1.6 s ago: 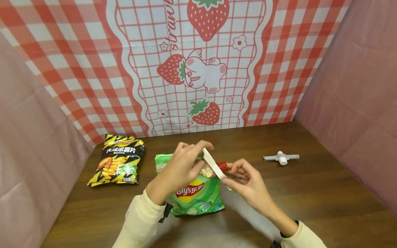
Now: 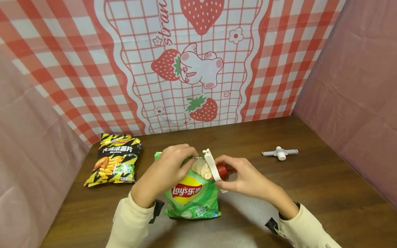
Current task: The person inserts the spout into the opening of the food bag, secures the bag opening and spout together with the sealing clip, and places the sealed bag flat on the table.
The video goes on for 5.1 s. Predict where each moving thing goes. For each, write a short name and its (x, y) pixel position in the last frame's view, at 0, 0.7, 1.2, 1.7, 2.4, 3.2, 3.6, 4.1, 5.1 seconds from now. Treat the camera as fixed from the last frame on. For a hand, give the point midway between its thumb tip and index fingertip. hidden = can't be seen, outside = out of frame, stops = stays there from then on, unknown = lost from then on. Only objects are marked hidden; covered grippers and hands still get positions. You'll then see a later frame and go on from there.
green Lay's chip bag: (189, 191) (191, 191) (193, 190) (191, 191) (192, 195) (190, 194) (192, 185) (201, 177) (206, 175)
cream sealing clip: (213, 168) (214, 170) (215, 170) (213, 172) (216, 175) (213, 171) (214, 166) (223, 161) (228, 154)
red-capped spout: (221, 172) (223, 175) (223, 173) (222, 176) (224, 175) (221, 174) (222, 169) (231, 163) (234, 152)
left hand: (202, 159) (206, 159) (209, 157) (214, 160) (218, 166) (204, 158) (202, 153) (182, 144) (200, 179)
right hand: (216, 175) (213, 177) (215, 178) (213, 179) (215, 176) (210, 176) (216, 175) (225, 169) (230, 191)

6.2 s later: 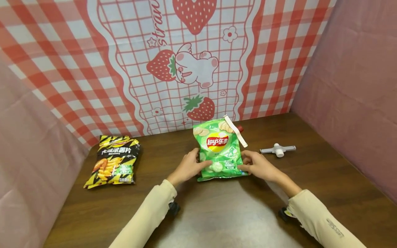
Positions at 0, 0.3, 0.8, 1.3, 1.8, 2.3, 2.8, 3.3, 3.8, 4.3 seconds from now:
black and yellow chip bag: (115, 161) (115, 161) (115, 161) (115, 161) (115, 161) (115, 161) (119, 169) (126, 168) (129, 169) (149, 167)
left hand: (213, 157) (213, 158) (206, 165) (165, 185) (116, 177) (97, 180) (103, 184) (110, 183) (118, 182) (139, 176)
right hand: (241, 161) (242, 158) (241, 159) (210, 168) (154, 182) (131, 178) (134, 182) (138, 172) (143, 169) (166, 165)

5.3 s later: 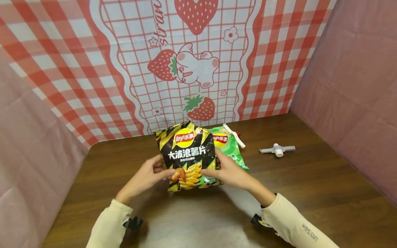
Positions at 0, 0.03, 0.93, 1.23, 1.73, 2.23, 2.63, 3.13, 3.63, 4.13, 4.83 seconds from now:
black and yellow chip bag: (188, 156) (190, 156) (217, 172) stops
gray sealing clip: (277, 149) (277, 149) (277, 149) (277, 149) (277, 149) (271, 150) (274, 149) (270, 147) (271, 138) (254, 139) (227, 155)
white spout: (279, 152) (279, 152) (279, 152) (279, 152) (279, 152) (276, 146) (278, 151) (275, 149) (274, 137) (259, 141) (229, 160)
left hand: (178, 166) (180, 165) (207, 178) (206, 175) (202, 167) (201, 163) (197, 157) (206, 159) (226, 168) (231, 164) (218, 156)
right hand: (206, 156) (207, 156) (240, 176) (242, 178) (245, 174) (270, 149) (280, 147) (275, 147) (279, 134) (261, 130) (233, 149)

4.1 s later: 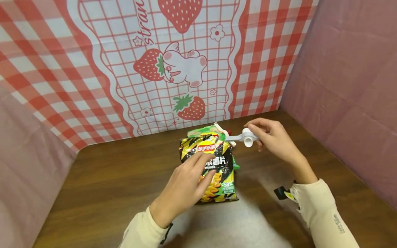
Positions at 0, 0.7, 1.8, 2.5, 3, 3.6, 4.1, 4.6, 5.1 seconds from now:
gray sealing clip: (243, 137) (216, 155) (200, 163) (202, 164) (200, 164) (197, 161) (196, 159) (194, 156) (198, 160)
white spout: (248, 139) (218, 159) hidden hidden hidden (198, 167) (197, 167) (198, 164) (203, 167)
left hand: (219, 164) (205, 156) (193, 154) (193, 159) (191, 157) (194, 155) (190, 153) (185, 150) (195, 151)
right hand: (250, 128) (221, 148) (201, 164) (203, 169) (203, 167) (201, 162) (201, 159) (203, 157) (206, 159)

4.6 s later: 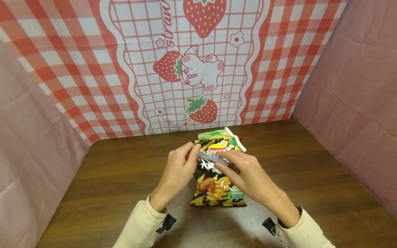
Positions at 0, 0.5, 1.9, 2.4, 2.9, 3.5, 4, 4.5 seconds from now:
gray sealing clip: (214, 159) (217, 163) (214, 172) (209, 170) (183, 168) (166, 186) (169, 184) (172, 182)
white spout: (216, 167) (220, 171) (214, 172) (217, 166) (236, 151) (246, 144) stops
left hand: (202, 153) (210, 154) (212, 155) (209, 153) (169, 155) (160, 175) (159, 176) (171, 161)
right hand: (218, 161) (221, 163) (216, 173) (218, 166) (238, 149) (250, 140) (252, 137) (253, 137)

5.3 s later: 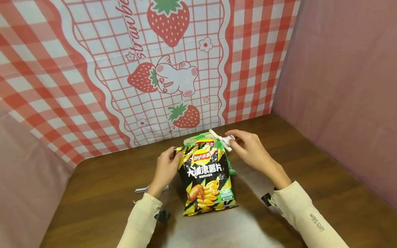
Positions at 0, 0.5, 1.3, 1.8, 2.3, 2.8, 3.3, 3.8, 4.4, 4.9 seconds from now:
black and yellow chip bag: (207, 177) (206, 176) (188, 180) (182, 181) (182, 181) (182, 182) (184, 183) (192, 186) (188, 188) (190, 191)
white spout: (228, 141) (226, 142) (216, 149) (205, 159) (201, 161) (206, 163) (207, 163) (206, 164) (203, 167) (205, 167)
left hand: (186, 154) (184, 153) (167, 159) (162, 161) (161, 161) (161, 162) (161, 154) (190, 159) (193, 167) (199, 171)
right hand: (230, 138) (230, 136) (221, 146) (210, 156) (206, 159) (211, 162) (211, 163) (209, 164) (205, 166) (207, 168)

